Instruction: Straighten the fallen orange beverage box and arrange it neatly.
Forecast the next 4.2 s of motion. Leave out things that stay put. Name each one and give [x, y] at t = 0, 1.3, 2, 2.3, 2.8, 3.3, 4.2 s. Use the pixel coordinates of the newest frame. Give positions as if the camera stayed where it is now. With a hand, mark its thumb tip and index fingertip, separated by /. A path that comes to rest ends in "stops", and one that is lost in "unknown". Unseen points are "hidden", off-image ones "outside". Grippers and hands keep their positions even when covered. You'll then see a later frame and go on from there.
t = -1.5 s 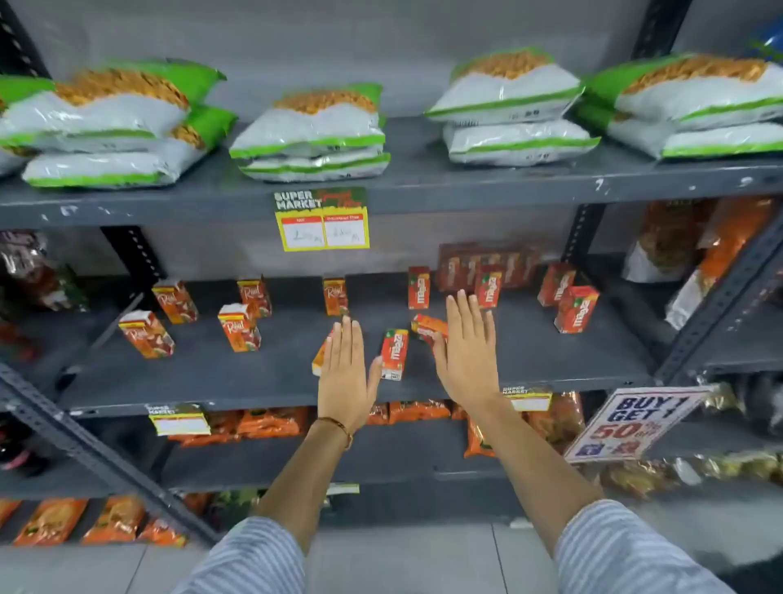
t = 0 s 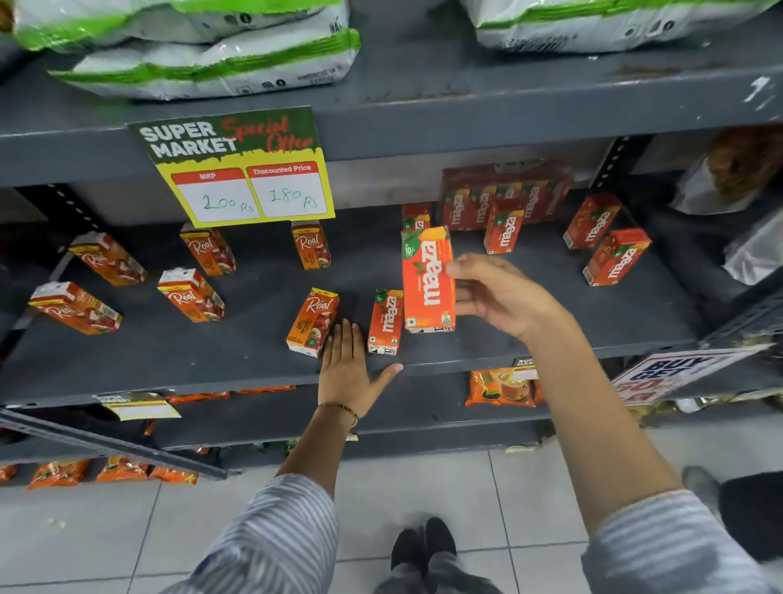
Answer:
red-orange Maaza juice box: [428, 279] [529, 268] stops
red-orange Maaza juice box: [385, 321] [385, 321] [394, 306] [400, 317] [405, 278] [413, 280] [429, 272]
left hand: [400, 362]/[351, 323] [402, 359]/[354, 332] [398, 355]/[353, 339] [397, 357]/[352, 340] [398, 359]/[352, 332] [398, 357]/[352, 335] [382, 392]/[362, 342]
right hand: [438, 269]/[437, 272] [535, 294]/[538, 298] [384, 323]/[412, 306] [397, 296]/[408, 314] [413, 264]/[401, 261] [421, 271]/[414, 254] [434, 316]/[438, 308]

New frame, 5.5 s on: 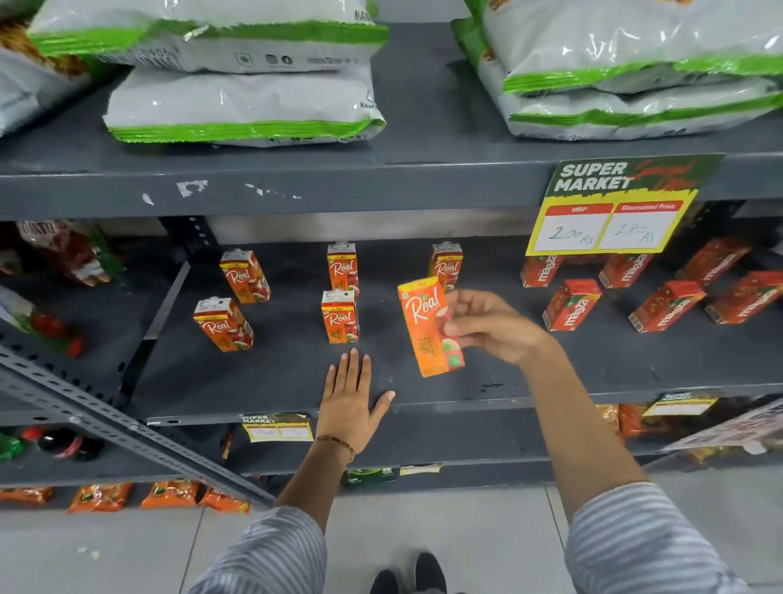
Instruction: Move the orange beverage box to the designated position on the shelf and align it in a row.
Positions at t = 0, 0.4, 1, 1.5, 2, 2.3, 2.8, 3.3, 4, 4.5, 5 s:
orange Real juice box: [431, 326] [443, 318] [448, 311] stops
left hand: [386, 383]/[359, 372] [387, 382]/[359, 371] [387, 384]/[361, 370] [369, 350]/[321, 334] [364, 333]/[328, 337] [363, 331]/[328, 335] [349, 344]/[308, 336] [264, 342]/[222, 350] [249, 342]/[224, 352] [350, 382]/[306, 368] [569, 352]/[524, 331]
right hand: [439, 334]/[431, 312] [458, 325]/[440, 295] [453, 324]/[459, 303] [422, 329]/[452, 319] [433, 327]/[458, 322] [433, 328]/[459, 324] [429, 332]/[461, 325] [431, 335]/[460, 324] [431, 338]/[460, 324] [484, 345]/[505, 332] [651, 357]/[668, 349]

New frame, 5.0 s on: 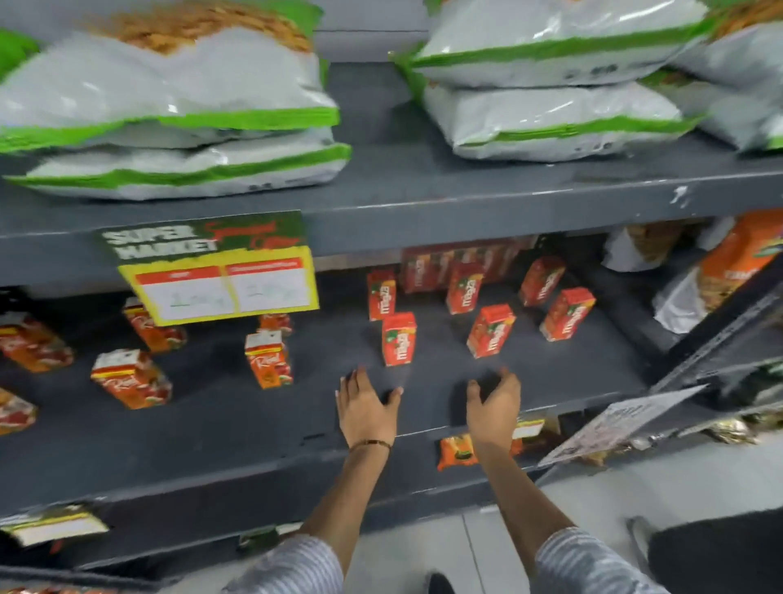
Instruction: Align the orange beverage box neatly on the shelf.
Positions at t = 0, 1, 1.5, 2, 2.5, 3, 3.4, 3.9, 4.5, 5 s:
red-orange Maaza juice box: [398, 338] [381, 338] [390, 336] stops
left hand: [398, 389]/[357, 370] [409, 350]/[373, 357] [414, 348]/[377, 354] [415, 347]/[378, 353] [414, 347]/[378, 353] [413, 349]/[377, 353] [413, 350]/[377, 354] [414, 351]/[377, 355] [410, 372]/[359, 360] [411, 373]/[361, 360]
right hand: [474, 385]/[493, 374] [462, 347]/[488, 343] [465, 342]/[491, 337] [465, 341]/[492, 336] [465, 339]/[492, 336] [467, 341]/[494, 338] [468, 341]/[494, 338] [466, 342]/[494, 336] [548, 338]/[581, 338] [548, 329]/[567, 332]

